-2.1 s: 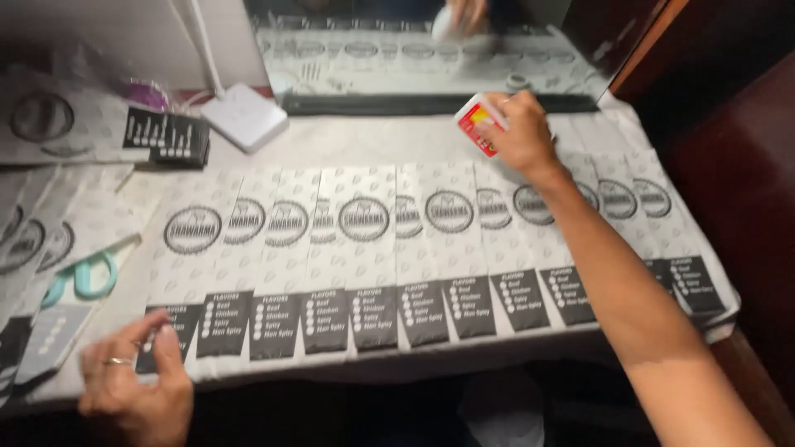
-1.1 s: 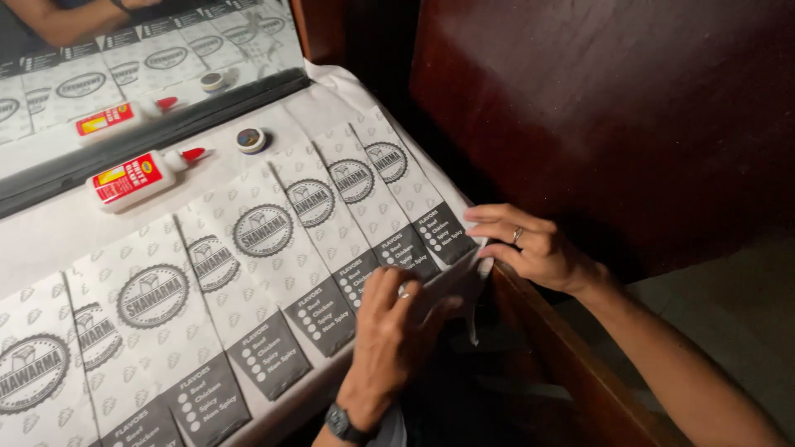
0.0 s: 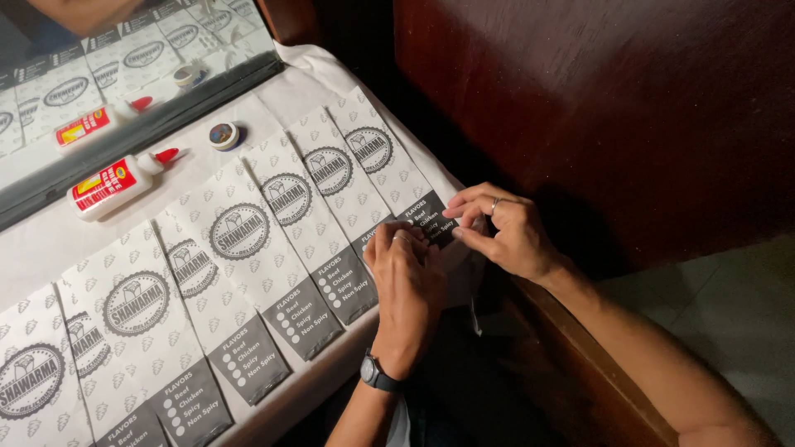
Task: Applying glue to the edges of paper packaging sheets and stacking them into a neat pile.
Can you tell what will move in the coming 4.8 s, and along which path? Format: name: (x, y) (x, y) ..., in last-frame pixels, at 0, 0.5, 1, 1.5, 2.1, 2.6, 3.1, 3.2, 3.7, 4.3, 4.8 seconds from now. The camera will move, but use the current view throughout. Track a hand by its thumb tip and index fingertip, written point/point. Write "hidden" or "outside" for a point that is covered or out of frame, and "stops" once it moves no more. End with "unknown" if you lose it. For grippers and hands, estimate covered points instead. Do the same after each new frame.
shawarma paper wrapper: (347, 196) (347, 196) (347, 196) (347, 196) (361, 187) (360, 188) (358, 188) (358, 189) (355, 192) stops
shawarma paper wrapper: (304, 227) (304, 227) (304, 227) (304, 227) (304, 227) (304, 227) (304, 227) (304, 227) (304, 227) (304, 227) (332, 214)
left hand: (436, 250)/(425, 258) (425, 252)/(424, 243) (439, 248)/(435, 233) (377, 291)/(382, 268) (393, 286)/(401, 278) (402, 267)/(392, 280) (392, 272)/(385, 271) (390, 269)/(388, 266) (395, 275)/(395, 273) (353, 320)/(353, 303) (349, 325)/(362, 314)
right hand: (451, 232)/(461, 231) (442, 221)/(447, 211) (450, 209)/(442, 203) (446, 218)/(427, 204) (434, 263)/(421, 255) (413, 255)/(424, 254) (409, 249)/(414, 239) (406, 251)/(414, 240) (402, 255)/(403, 240) (409, 256)/(382, 252) (395, 293)/(384, 291)

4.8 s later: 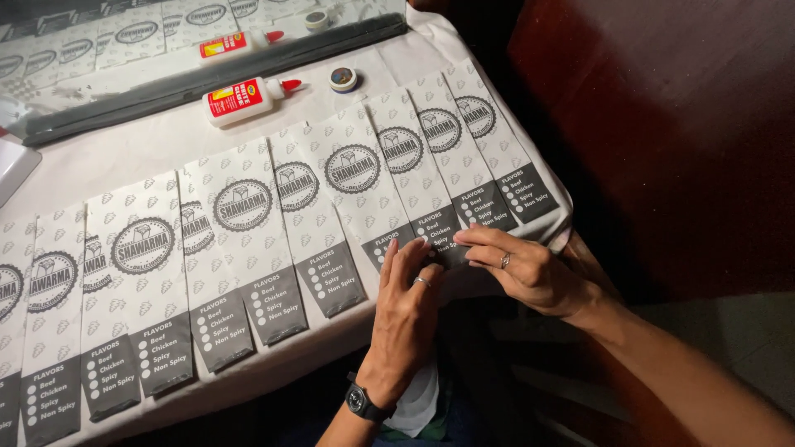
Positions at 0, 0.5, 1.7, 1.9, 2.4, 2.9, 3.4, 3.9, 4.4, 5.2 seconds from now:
shawarma paper wrapper: (364, 200) (364, 200) (364, 200) (364, 200) (364, 200) (360, 199) (360, 198) (363, 200) (354, 200) (343, 202)
left hand: (424, 278)/(439, 270) (426, 276)/(439, 271) (455, 261)/(426, 245) (440, 267)/(426, 248) (435, 266)/(438, 260) (379, 296)/(389, 284) (368, 297)/(388, 291) (396, 282)/(381, 280) (401, 278)/(379, 275) (348, 327)/(349, 307)
right hand: (472, 261)/(464, 255) (468, 260)/(462, 256) (455, 241)/(454, 235) (454, 241)/(451, 232) (470, 228)/(437, 233) (423, 286)/(411, 272) (425, 279)/(414, 276) (408, 266)/(416, 260) (400, 264)/(399, 258) (397, 268)/(380, 263)

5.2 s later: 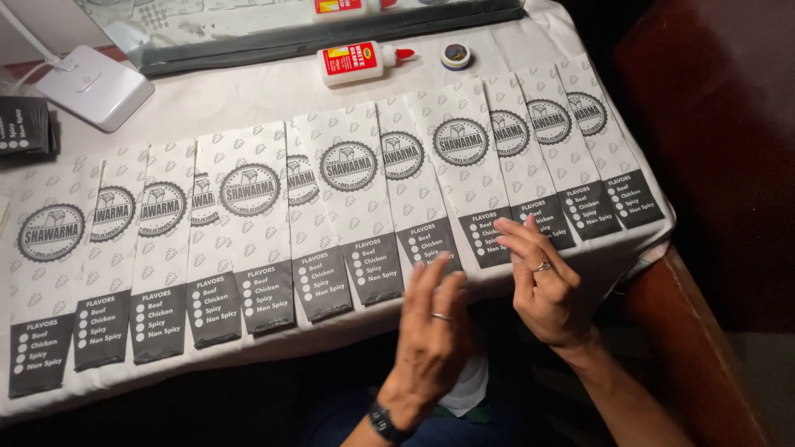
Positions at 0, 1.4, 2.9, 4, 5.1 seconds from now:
left hand: (456, 297)/(461, 278) (409, 284)/(419, 264) (369, 305)/(371, 291) (394, 283)/(368, 274) (323, 323)/(315, 307)
right hand: (513, 247)/(497, 239) (458, 260)/(459, 257) (407, 299)/(401, 288) (406, 278)/(402, 270) (403, 274)/(388, 259)

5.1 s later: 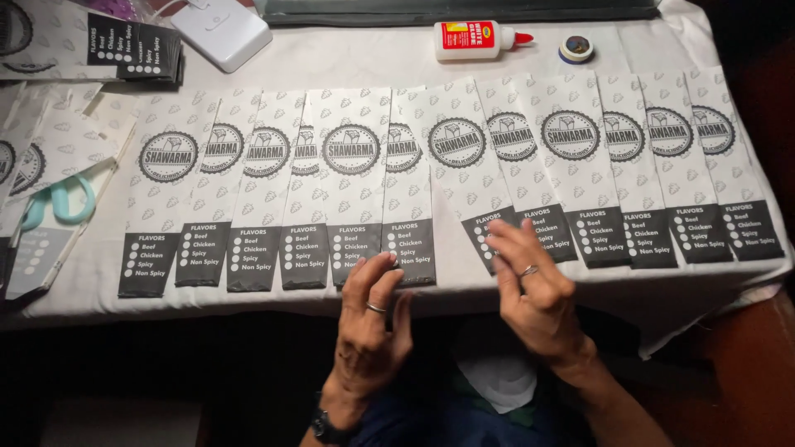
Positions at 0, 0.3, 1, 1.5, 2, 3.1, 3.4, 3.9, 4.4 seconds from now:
shawarma paper wrapper: (405, 185) (416, 189) (423, 191) (417, 192) (411, 191) (357, 218) stops
left hand: (407, 292)/(404, 275) (406, 291)/(409, 274) (414, 276)/(413, 274) (442, 272)/(414, 259) (403, 273)/(415, 259) (360, 291)/(356, 284) (367, 278)/(359, 280) (367, 274)/(361, 270) (384, 276)/(352, 260)
right hand: (494, 260)/(484, 243) (440, 287)/(436, 269) (448, 273)/(459, 280) (447, 270)/(446, 259) (446, 263)/(445, 256) (398, 291)/(396, 282) (393, 278)/(399, 280) (387, 275)/(395, 268) (392, 278)/(392, 268)

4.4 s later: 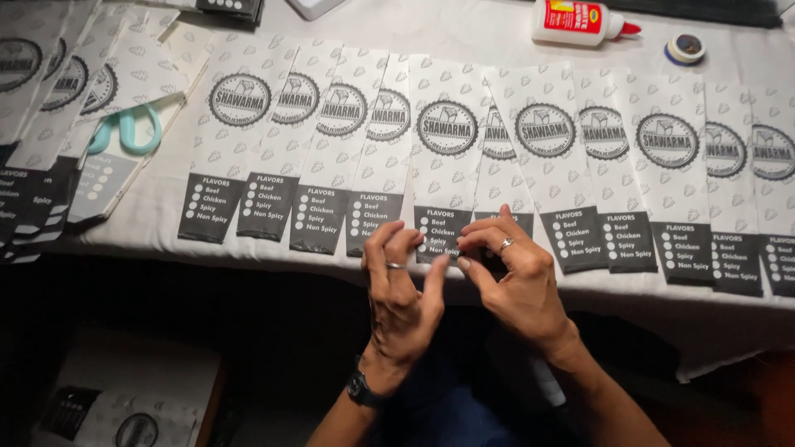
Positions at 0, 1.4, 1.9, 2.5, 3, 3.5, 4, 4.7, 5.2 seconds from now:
shawarma paper wrapper: (446, 166) (500, 169) stops
shawarma paper wrapper: (381, 155) (381, 155) (403, 162) (405, 162) (407, 162) (406, 163) (405, 162) (402, 163) (417, 172)
shawarma paper wrapper: (332, 148) (332, 148) (332, 148) (332, 148) (332, 148) (332, 148) (332, 148) (332, 148) (361, 153)
left hand: (446, 255)/(418, 233) (400, 268)/(383, 235) (382, 272)/(394, 266) (387, 268)/(387, 261) (397, 250)/(385, 262) (386, 251)/(378, 244) (380, 245)/(358, 235) (375, 252)/(369, 236) (404, 242)/(376, 211)
right hand: (454, 258)/(458, 248) (482, 269)/(459, 247) (424, 273)/(422, 260) (428, 268)/(427, 263) (419, 253)/(430, 263) (419, 255)/(421, 241) (422, 255)/(420, 240) (425, 258)/(418, 242) (444, 262)/(437, 239)

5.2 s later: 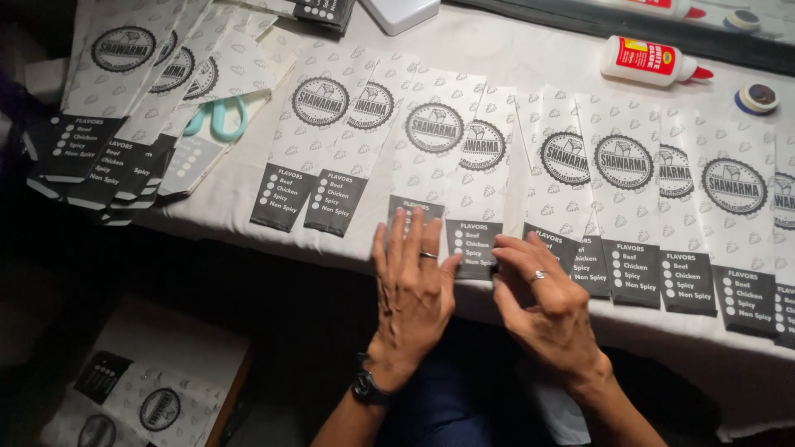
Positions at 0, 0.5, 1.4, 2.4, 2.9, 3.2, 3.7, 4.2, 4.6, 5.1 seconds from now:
shawarma paper wrapper: (427, 163) (441, 166) (433, 169) (432, 169) (430, 170) (426, 171) (436, 169) (450, 171) stops
shawarma paper wrapper: (355, 139) (355, 139) (355, 139) (355, 139) (355, 139) (355, 139) (354, 141) (383, 151) (393, 159) (394, 158)
left hand: (459, 252)/(438, 218) (396, 267)/(412, 233) (397, 256)/(394, 256) (420, 250)/(393, 233) (395, 245)/(375, 232) (386, 240)/(379, 232) (378, 219)/(359, 192) (412, 257)/(381, 211) (358, 254)/(353, 226) (353, 248)/(353, 246)
right hand: (499, 276)/(496, 253) (435, 283)/(434, 257) (429, 264)/(433, 267) (426, 259)/(425, 246) (410, 256)/(423, 244) (425, 265)/(421, 246) (432, 265)/(418, 242) (454, 266)/(430, 242) (385, 259)/(379, 242) (387, 251)/(388, 254)

